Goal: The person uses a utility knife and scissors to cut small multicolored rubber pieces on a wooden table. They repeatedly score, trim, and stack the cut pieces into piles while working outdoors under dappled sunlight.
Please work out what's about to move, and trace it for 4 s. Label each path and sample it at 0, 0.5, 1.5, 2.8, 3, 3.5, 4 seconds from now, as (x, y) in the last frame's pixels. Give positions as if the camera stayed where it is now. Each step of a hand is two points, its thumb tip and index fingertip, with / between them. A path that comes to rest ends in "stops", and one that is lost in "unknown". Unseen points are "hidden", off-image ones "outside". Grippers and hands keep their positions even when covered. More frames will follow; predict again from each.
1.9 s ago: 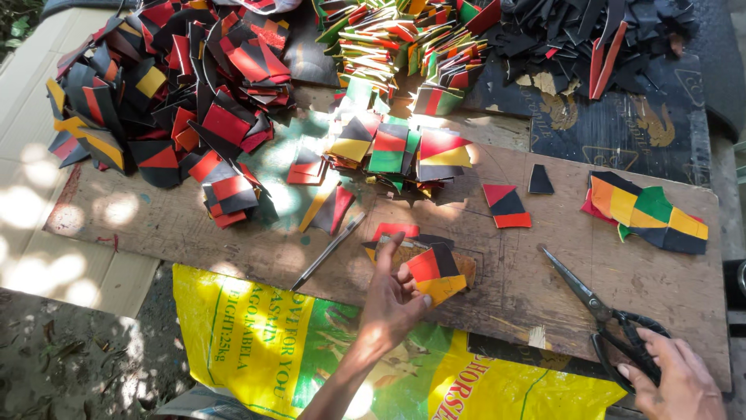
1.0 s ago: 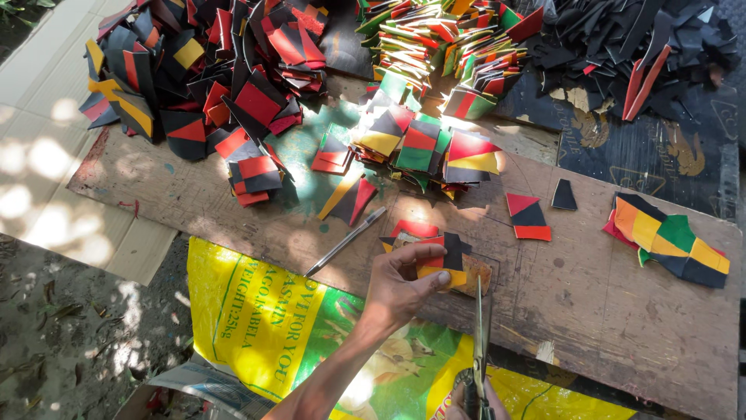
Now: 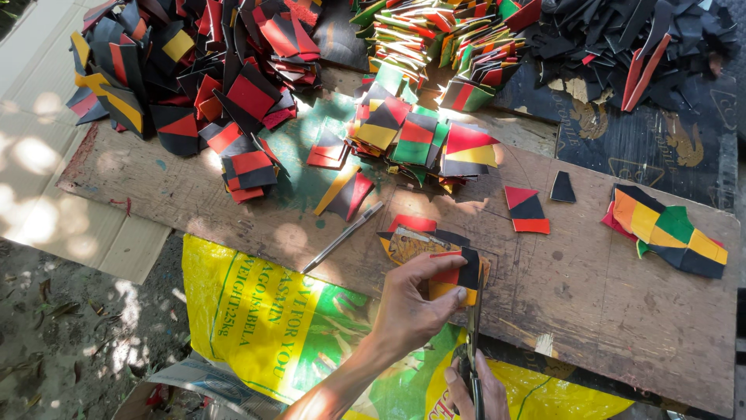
black-handled scissors: (472, 348) (472, 349) (490, 349) (641, 300) stops
red, black and yellow rubber piece: (457, 275) (458, 275) (476, 293) (520, 303) (519, 293) (514, 292) (494, 270)
worn brown template: (416, 247) (416, 247) (416, 247) (416, 247) (465, 262) (467, 268) (467, 268)
left hand: (461, 292)/(463, 262) (462, 293)/(464, 261) (480, 312)/(485, 281) (500, 303)/(495, 293) (449, 259)/(468, 238) (447, 259)/(463, 244) (450, 266)/(469, 245)
right hand: (447, 369)/(454, 363) (456, 376)/(453, 380) (466, 366)/(471, 336) (531, 307)/(540, 287) (530, 298)/(544, 277) (528, 294)/(536, 272) (502, 274)/(502, 246)

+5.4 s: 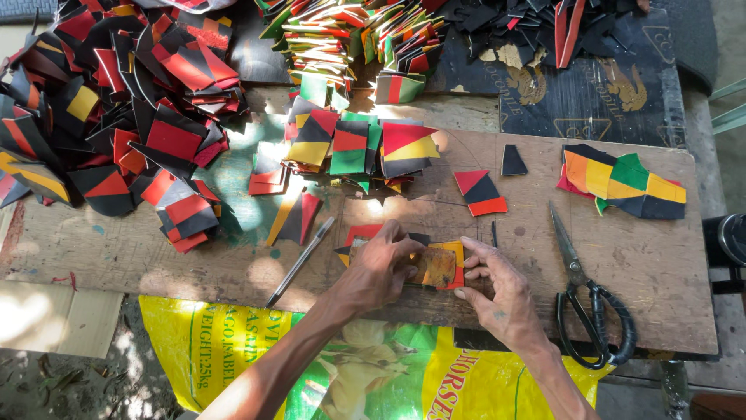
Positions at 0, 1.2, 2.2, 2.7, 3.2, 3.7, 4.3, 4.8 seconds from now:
black-handled scissors: (579, 283) (579, 283) (565, 343) (482, 370) (472, 354) (473, 352) (471, 353) (506, 358)
red, black and yellow rubber piece: (453, 261) (497, 256) (438, 261) (432, 260) (451, 281) (453, 282) (454, 283) (464, 305)
worn brown template: (429, 266) (425, 272) (337, 310) stops
left hand: (410, 272)/(421, 247) (409, 273)/(408, 264) (440, 275)/(436, 251) (436, 277)/(433, 244) (455, 296)/(454, 260) (456, 298)/(456, 262) (458, 301)/(460, 264) (470, 318)/(469, 276)
right hand: (457, 298)/(464, 242) (528, 259)/(521, 245) (559, 358)/(560, 329) (443, 372)/(453, 350) (451, 370)/(458, 355) (456, 368)/(457, 362) (455, 366)/(455, 362) (475, 362)/(478, 360)

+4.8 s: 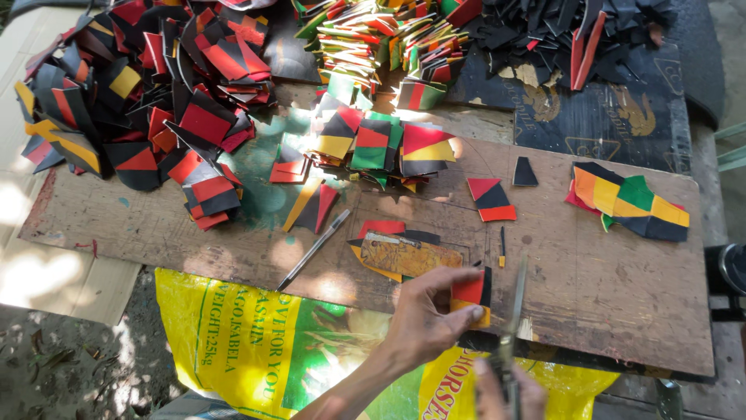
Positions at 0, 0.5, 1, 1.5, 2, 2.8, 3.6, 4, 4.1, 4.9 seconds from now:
black-handled scissors: (508, 350) (580, 278) stops
red, black and yellow rubber piece: (472, 295) (456, 266) (446, 254) (486, 268) (481, 272) (462, 257) stops
worn brown template: (408, 257) (408, 257) (408, 257) (443, 254) (443, 258) (439, 258) (438, 262) (438, 264) stops
thin black and yellow rubber strip: hidden hidden (520, 275) hidden hidden (536, 276) stops
left hand: (477, 307)/(478, 268) (440, 269)/(436, 259) (432, 262)/(424, 239) (426, 261)/(437, 238) (420, 261)/(433, 241) (426, 270)/(436, 234) (421, 266)/(440, 247) (423, 266)/(442, 249) (424, 271)/(443, 249) (426, 277)/(441, 249)
right hand: (476, 359)/(479, 358) (580, 312)/(589, 293) (533, 277)/(528, 264) (497, 281)/(508, 266) (482, 303)/(490, 248) (457, 295)/(470, 234) (473, 293)/(476, 241) (468, 291)/(468, 241) (469, 292)/(471, 237) (466, 293)/(465, 242)

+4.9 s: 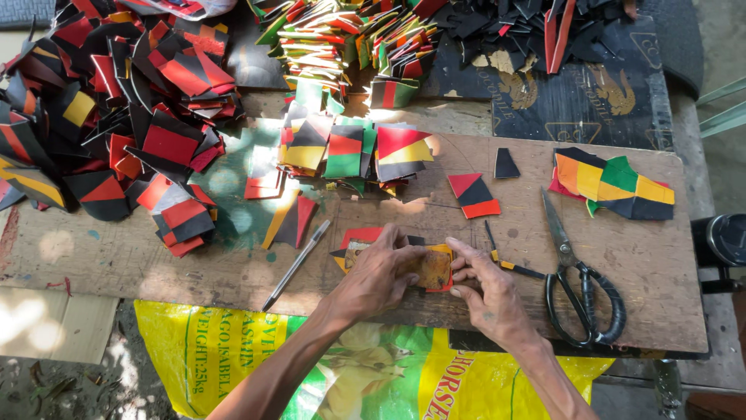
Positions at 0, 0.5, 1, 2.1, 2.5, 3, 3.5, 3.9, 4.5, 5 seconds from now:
clear ballpoint pen: (296, 265) (296, 265) (296, 265) (310, 251) (270, 262) (461, 252) (461, 270) stops
worn brown template: (427, 268) (418, 267) (363, 248) stops
left hand: (413, 281)/(425, 251) (403, 267)/(413, 229) (353, 219)/(360, 203) (294, 284)/(280, 260) (271, 299)/(265, 289) (444, 274)/(448, 271) (444, 283)/(452, 281) (440, 279)/(436, 273) (440, 276)/(440, 269) (449, 294)/(451, 279)
right hand: (456, 293)/(450, 241) (450, 289)/(432, 264) (434, 292)/(404, 260) (394, 292)/(379, 250) (386, 288)/(380, 253) (373, 279)/(379, 258) (374, 279)/(385, 268) (369, 275)/(381, 264) (372, 281)/(380, 264) (372, 281)/(379, 261)

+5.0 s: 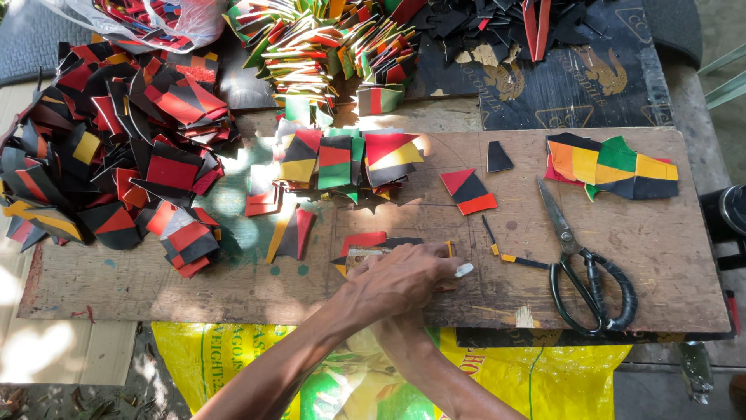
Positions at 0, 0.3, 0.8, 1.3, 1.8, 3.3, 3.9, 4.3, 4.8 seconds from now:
clear ballpoint pen: (460, 271) (460, 271) (459, 257) (460, 237) (456, 219) (368, 221) (301, 228) (322, 227) (362, 235)
left hand: (447, 293)/(449, 278) (438, 271)/(430, 261) (437, 273)/(453, 268) (451, 255)/(450, 254) (448, 241)/(457, 233) (371, 239)/(380, 232) (333, 235)/(334, 233) (343, 236)/(344, 233) (371, 251)/(371, 237)
right hand: (374, 286)/(379, 265) (375, 288)/(379, 265) (377, 289)/(378, 262) (378, 295)/(377, 262) (381, 298)/(381, 268) (384, 294)/(371, 260) (387, 293)/(364, 250) (389, 295)/(364, 250) (388, 299)/(369, 257)

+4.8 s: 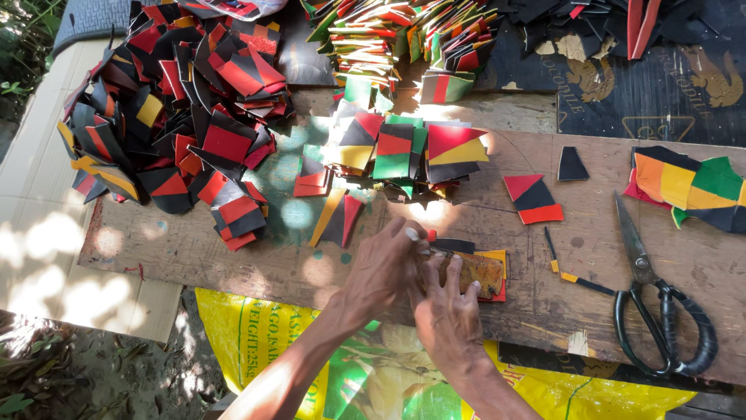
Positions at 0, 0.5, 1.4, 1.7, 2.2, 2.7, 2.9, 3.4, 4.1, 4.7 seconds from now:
clear ballpoint pen: (414, 236) (438, 235) (345, 224) (360, 255) (371, 262) (369, 267) (365, 269) (363, 263) (363, 262) (359, 257)
left hand: (420, 253)/(421, 238) (437, 253)/(438, 235) (389, 230)/(390, 223) (380, 249)/(385, 241) (378, 259)/(390, 246) (378, 267)/(387, 254) (380, 269)/(384, 258) (378, 269)/(382, 261) (381, 270)/(384, 262) (385, 273)/(386, 267)
right hand: (430, 303)/(415, 256) (425, 303)/(421, 271) (429, 296)/(415, 253) (433, 292)/(410, 249) (432, 292)/(410, 249) (429, 288)/(410, 254) (427, 291)/(410, 254) (426, 289)/(410, 254) stops

